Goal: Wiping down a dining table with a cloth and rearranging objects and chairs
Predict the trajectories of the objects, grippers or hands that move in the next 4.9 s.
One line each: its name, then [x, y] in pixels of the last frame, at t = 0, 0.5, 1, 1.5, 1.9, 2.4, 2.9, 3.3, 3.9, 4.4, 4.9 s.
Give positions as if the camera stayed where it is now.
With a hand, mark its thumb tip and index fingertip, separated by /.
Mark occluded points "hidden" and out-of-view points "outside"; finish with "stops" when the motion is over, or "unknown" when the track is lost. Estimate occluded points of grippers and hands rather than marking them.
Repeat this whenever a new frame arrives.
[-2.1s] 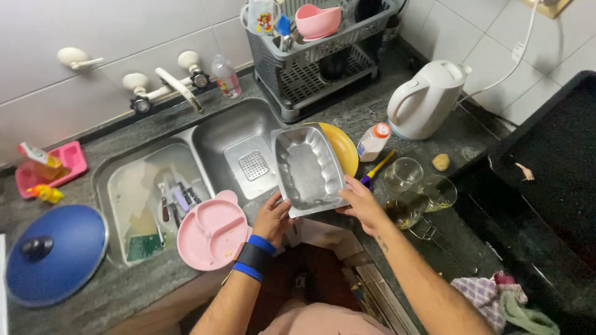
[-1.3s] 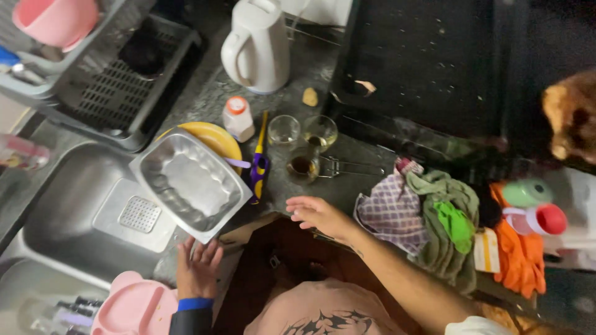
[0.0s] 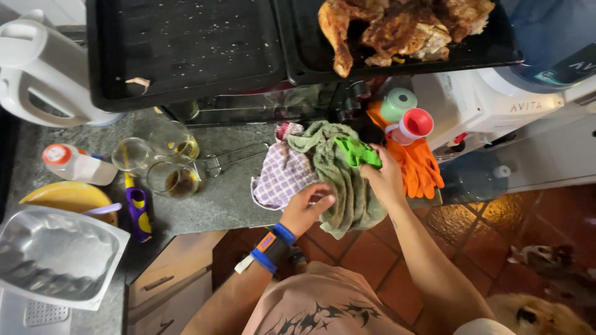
bright green cloth: [358, 153] [264, 170] outside outside outside outside outside outside outside outside outside
left hand: [333, 199]/[330, 187] [267, 196]/[267, 184] outside outside outside outside outside outside outside outside outside
right hand: [362, 169]/[369, 145] [277, 182]/[269, 151] outside outside outside outside outside outside outside outside outside

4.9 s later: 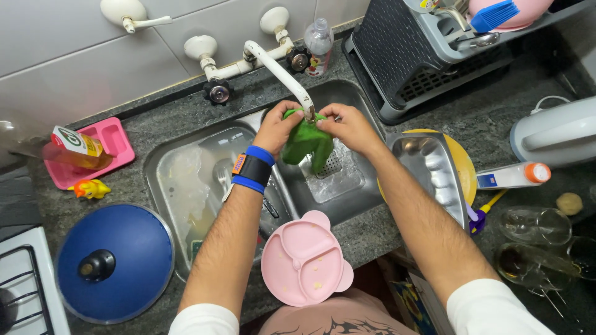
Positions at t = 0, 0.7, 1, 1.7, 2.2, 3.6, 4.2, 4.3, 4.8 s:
bright green cloth: [307, 142] [292, 138] [318, 138] [291, 144] [320, 143] [302, 137] [321, 139] [324, 144] [317, 132]
left hand: [302, 112]/[302, 107] [280, 107]/[280, 102] [312, 142]/[306, 119] [248, 123]/[247, 115] [243, 89]/[208, 68] [227, 101]/[224, 81] [326, 155]/[323, 138] [318, 149]/[319, 136] [310, 132]/[302, 108]
right hand: [320, 126]/[319, 120] [314, 143]/[323, 136] [332, 125]/[333, 120] [302, 130]/[310, 129] [321, 127]/[333, 126] [312, 124]/[323, 123] [326, 131]/[335, 117] [343, 136]/[347, 113] [329, 150]/[332, 111]

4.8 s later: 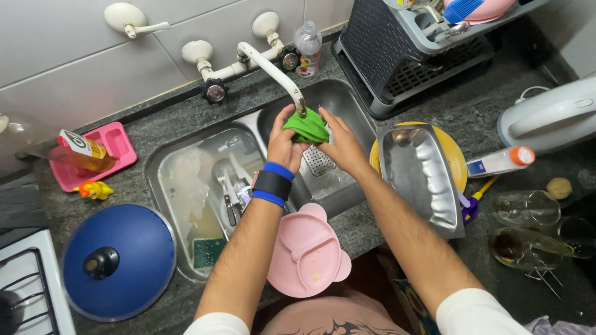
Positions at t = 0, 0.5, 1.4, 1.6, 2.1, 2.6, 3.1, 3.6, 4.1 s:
bright green cloth: [306, 128] [304, 143] [300, 148] [309, 159] [310, 159] [306, 148] [317, 166] [298, 152] [301, 152]
left hand: [300, 128]/[292, 106] [302, 147]/[295, 129] [315, 157]/[309, 140] [306, 155]/[304, 145] [302, 146]/[303, 146] [302, 153]/[298, 152] [312, 139]/[311, 143] [294, 156]/[292, 155] [303, 169]/[305, 164]
right hand: [319, 144]/[320, 107] [321, 145]/[309, 124] [313, 152]/[299, 135] [333, 136]/[321, 132] [300, 172]/[301, 167] [307, 163]/[307, 144] [303, 170]/[299, 171] [302, 160]/[310, 153] [311, 152]/[312, 145]

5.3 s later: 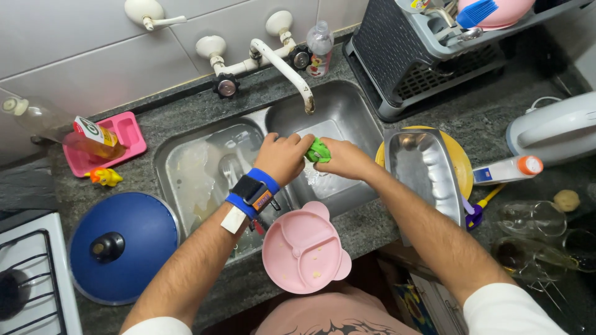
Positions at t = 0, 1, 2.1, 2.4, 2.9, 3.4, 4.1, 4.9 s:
bright green cloth: [318, 151] [335, 171] outside outside outside outside outside outside
purple checkered dish towel: hidden outside outside [533, 330] outside outside outside outside
left hand: [300, 157]/[309, 140] [295, 157]/[300, 153] outside outside outside outside outside outside
right hand: [311, 166]/[318, 155] [337, 179]/[339, 165] outside outside outside outside outside outside

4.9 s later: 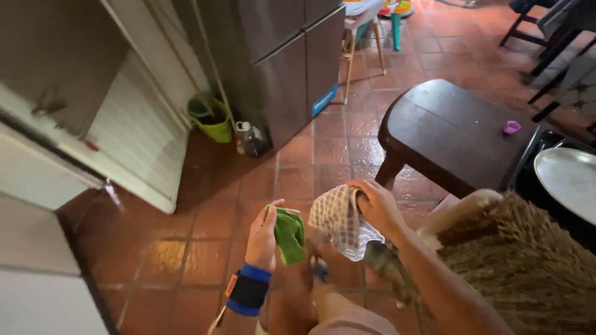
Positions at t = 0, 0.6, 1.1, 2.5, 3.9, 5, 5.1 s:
bright green cloth: [289, 235] [314, 93] [349, 35] outside outside outside outside
purple checkered dish towel: [343, 221] [357, 113] [401, 60] outside outside hidden hidden
left hand: [273, 207]/[283, 201] [307, 71]/[315, 74] [349, 13]/[356, 15] outside outside outside outside
right hand: [360, 193]/[349, 185] [375, 82]/[370, 84] [433, 31]/[424, 37] outside outside outside outside

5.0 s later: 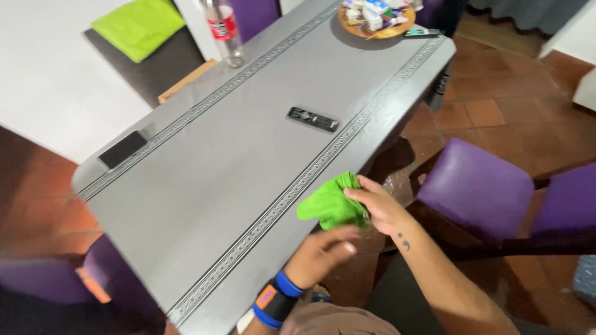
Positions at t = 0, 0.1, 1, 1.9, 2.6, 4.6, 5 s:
bright green cloth: [335, 202] [350, 185] [360, 100] [387, 85] [369, 57] hidden [278, 90]
black remote control: [313, 119] [313, 119] [313, 119] [311, 118] [295, 136] [262, 144] [264, 146]
left hand: [353, 249]/[360, 233] [336, 210]/[331, 192] [369, 112]/[364, 107] [324, 112]/[303, 105] [310, 136]/[292, 128] [272, 135]/[255, 138] [274, 137]/[255, 142]
right hand: [344, 191]/[341, 186] [353, 174]/[346, 168] [378, 82]/[363, 91] [378, 93]/[373, 83] [354, 60]/[358, 54] unknown

